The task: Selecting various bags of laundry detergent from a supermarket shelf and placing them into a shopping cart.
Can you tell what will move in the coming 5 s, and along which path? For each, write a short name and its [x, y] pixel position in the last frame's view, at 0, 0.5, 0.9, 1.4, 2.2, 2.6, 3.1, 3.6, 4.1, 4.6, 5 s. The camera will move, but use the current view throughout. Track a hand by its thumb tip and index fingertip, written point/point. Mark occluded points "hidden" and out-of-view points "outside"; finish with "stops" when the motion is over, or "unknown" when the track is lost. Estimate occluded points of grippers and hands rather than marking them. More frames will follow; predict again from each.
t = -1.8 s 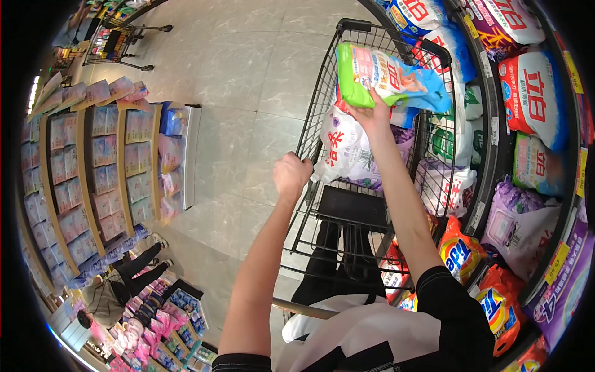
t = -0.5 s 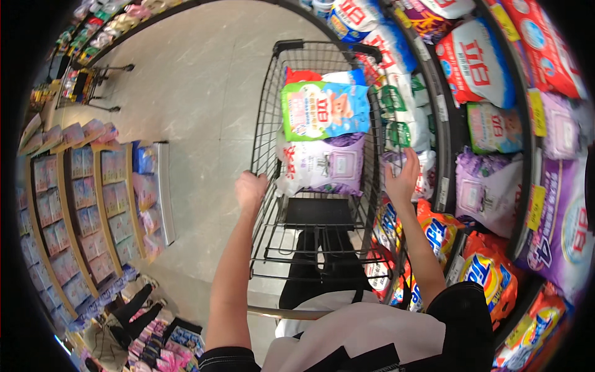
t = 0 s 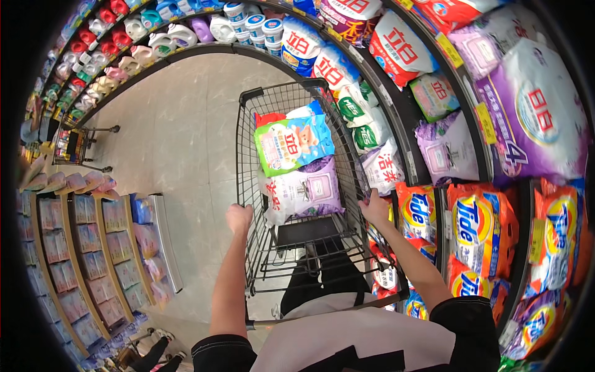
black wire shopping cart: [299, 191] [303, 228] [309, 253] [317, 274] [315, 281] [317, 292] [324, 310] [324, 313] [324, 315] [322, 309] [320, 305]
orange Tide detergent bag: [477, 285] [477, 285] [477, 285] [477, 285] [477, 285] [477, 285] [477, 285] [477, 285] [477, 285] [475, 284] [470, 304]
left hand: [245, 205]/[241, 212] [250, 236]/[245, 239] [252, 257]/[247, 259] [258, 280]/[258, 282] [261, 283]/[262, 287] [264, 294]/[266, 297] [268, 315]/[264, 308] [274, 326]/[274, 323] [274, 324]/[274, 322] [272, 316]/[271, 314] [271, 311]/[268, 306]
right hand: [363, 199]/[372, 194] [362, 237]/[372, 232] [364, 257]/[370, 255] [369, 280]/[371, 276] [369, 286]/[373, 282] [369, 298]/[373, 294] [369, 314]/[371, 311] [423, 329]/[440, 322] [479, 313]/[481, 309] [489, 307]/[485, 302] [474, 325]/[478, 318]

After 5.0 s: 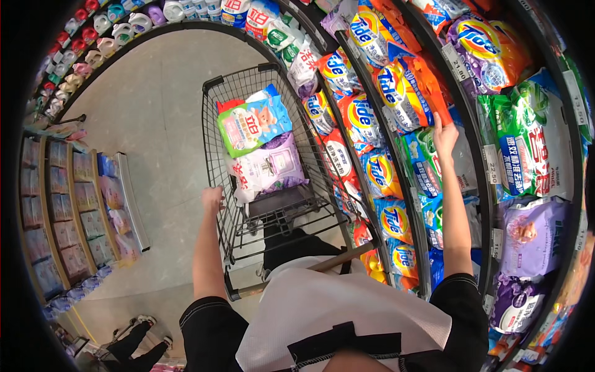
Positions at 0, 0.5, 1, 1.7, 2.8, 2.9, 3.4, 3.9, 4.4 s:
black wire shopping cart: [270, 169] [265, 180] [265, 180] [265, 180] [264, 172] [267, 171] [262, 164] [266, 159] [267, 161]
orange Tide detergent bag: [412, 93] [417, 95] [315, 219] [295, 212] [280, 156] [270, 156] [270, 153] [281, 154] [278, 158]
left hand: [221, 189]/[219, 190] [274, 199]/[261, 184] unknown
right hand: [436, 114]/[437, 113] [460, 115]/[459, 107] [383, 137]/[369, 133] [381, 196]/[344, 199] [326, 156]/[316, 154] [309, 153]/[303, 153] [279, 149]/[280, 145] [283, 176]/[283, 173] [270, 187]/[270, 177]

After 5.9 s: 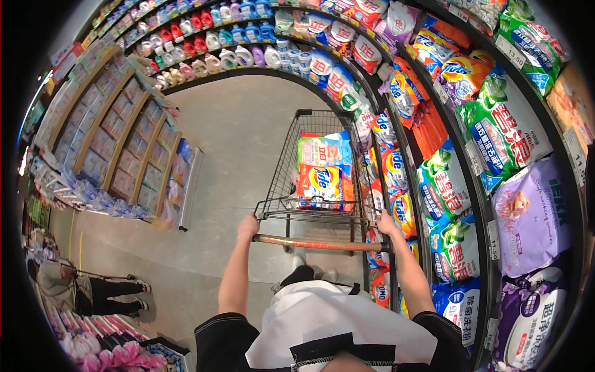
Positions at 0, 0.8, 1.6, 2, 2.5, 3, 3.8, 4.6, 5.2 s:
black wire shopping cart: [322, 184] [322, 224] [318, 263] [320, 260] [327, 240] [336, 223] [322, 195] stops
left hand: [254, 220]/[255, 217] [263, 265]/[261, 263] [253, 301]/[253, 300] [252, 296]/[254, 296] [254, 282]/[255, 283] [253, 264]/[256, 265] [258, 243]/[259, 241] [251, 239]/[250, 237] [249, 239]/[249, 237]
right hand: [376, 219]/[381, 214] [390, 261]/[390, 260] [384, 312]/[386, 303] [386, 305]/[386, 299] [387, 284]/[387, 280] [385, 265]/[386, 262] [384, 226]/[383, 226] [437, 209]/[451, 208] [464, 191]/[474, 200]

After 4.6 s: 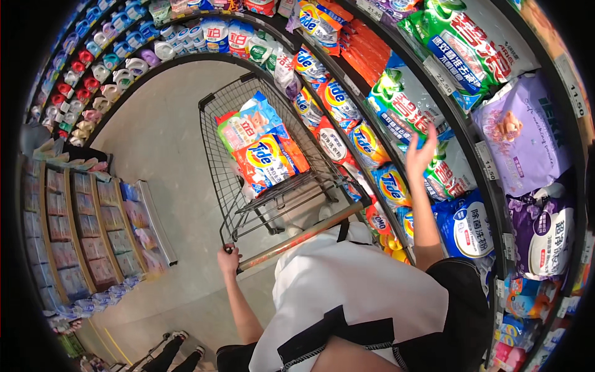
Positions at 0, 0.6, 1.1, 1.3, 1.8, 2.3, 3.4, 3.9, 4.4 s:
black wire shopping cart: [271, 166] [274, 162] [274, 162] [272, 161] [269, 159] [245, 164] [245, 164] [266, 150] [258, 128]
white and green Ariel detergent bag: [405, 107] [402, 106] [395, 103] [389, 104] [396, 112] [310, 159] [246, 193] [239, 151] [243, 123]
left hand: [236, 247]/[233, 245] [234, 249]/[233, 246] [233, 249]/[232, 246] [233, 249]/[233, 247] [242, 227]/[228, 217] [237, 215]/[268, 164] [238, 223]/[233, 203] [238, 153]/[233, 150] [242, 114]/[242, 113]
right hand: [410, 136]/[425, 130] [429, 106]/[442, 111] [411, 117]/[411, 117] [404, 116]/[407, 117] [438, 114]/[437, 102] [366, 87]/[334, 89] [354, 171]/[354, 165] [352, 184]/[356, 180] [357, 189]/[361, 184]

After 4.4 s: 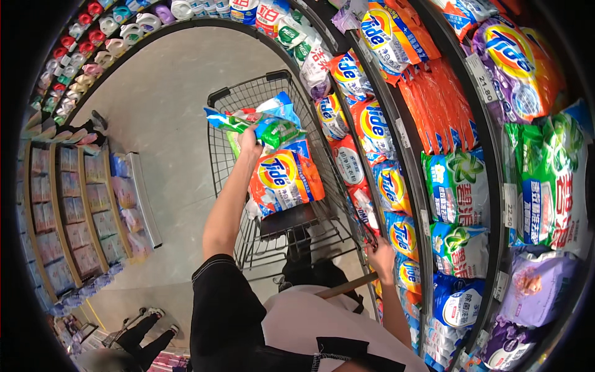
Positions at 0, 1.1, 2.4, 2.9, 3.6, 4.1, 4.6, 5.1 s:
black wire shopping cart: [284, 184] [298, 185] [297, 258] [294, 279] [321, 304] [336, 331] [329, 357] [329, 360]
white and green Ariel detergent bag: [256, 128] [271, 136] stops
left hand: [257, 125]/[257, 123] [290, 204]/[288, 200] [256, 280]/[246, 269] [253, 293]/[240, 281] [264, 327]/[260, 323] [291, 339]/[288, 337] [296, 350]/[294, 349] [289, 354]/[288, 354]
right hand: [370, 245]/[375, 240] [379, 238]/[381, 235] [364, 254]/[373, 240] [357, 276]/[367, 263] [365, 299]/[368, 292] [383, 308]/[386, 302] [379, 317]/[391, 307] [374, 324]/[385, 315]

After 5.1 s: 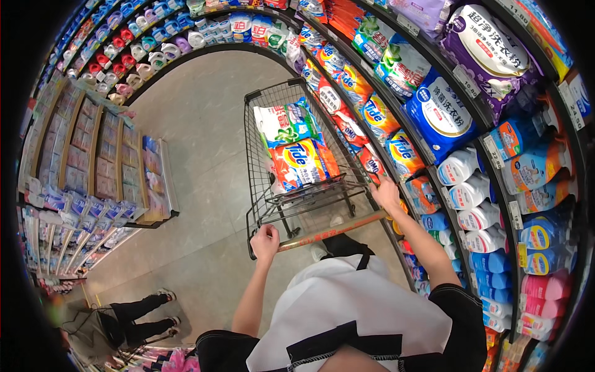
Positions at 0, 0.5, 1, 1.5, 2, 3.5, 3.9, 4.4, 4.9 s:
black wire shopping cart: [303, 166] [302, 146] [295, 129] [290, 115] [276, 96] [249, 51] [246, 47] [245, 52] [246, 61]
left hand: [273, 227]/[272, 228] [275, 208]/[274, 210] [258, 193]/[257, 194] [256, 177]/[255, 179] [246, 155]/[245, 158] [227, 86]/[226, 90] [223, 79]/[221, 83] [229, 86]/[227, 90] [232, 97]/[226, 105]
right hand: [372, 184]/[381, 171] [366, 166]/[376, 149] [356, 152]/[366, 136] [348, 140]/[359, 123] [330, 119]/[342, 104] [290, 57]/[300, 48] [287, 52]/[296, 44] [295, 57]/[301, 49] [298, 64]/[303, 61]

